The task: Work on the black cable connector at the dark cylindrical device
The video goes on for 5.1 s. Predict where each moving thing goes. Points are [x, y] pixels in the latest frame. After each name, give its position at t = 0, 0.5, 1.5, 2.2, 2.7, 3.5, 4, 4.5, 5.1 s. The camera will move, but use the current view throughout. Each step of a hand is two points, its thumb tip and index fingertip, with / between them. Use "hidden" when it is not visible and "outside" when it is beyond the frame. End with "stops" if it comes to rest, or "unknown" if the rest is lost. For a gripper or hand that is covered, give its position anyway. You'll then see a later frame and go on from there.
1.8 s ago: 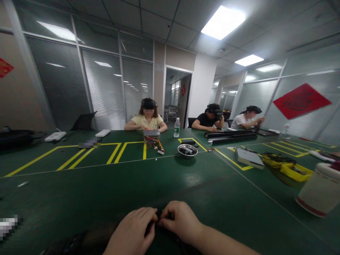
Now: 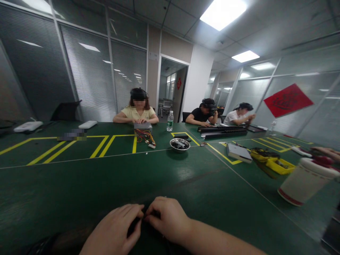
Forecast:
dark cylindrical electric screwdriver: [74, 240] [74, 239] [72, 240] [73, 238] [73, 239] [78, 237] [85, 234] [83, 236] [82, 239]
black cable with connector: [167, 244] [167, 244] [166, 244] [149, 220] [148, 219] [147, 218] [144, 218] stops
left hand: [138, 223]/[143, 218] [138, 223]/[144, 215] [138, 224]/[144, 218] [135, 224]/[143, 220] [135, 223]/[143, 216] [138, 224]/[143, 217] [139, 225]/[143, 213] [137, 224]/[145, 210] [134, 222]/[145, 207]

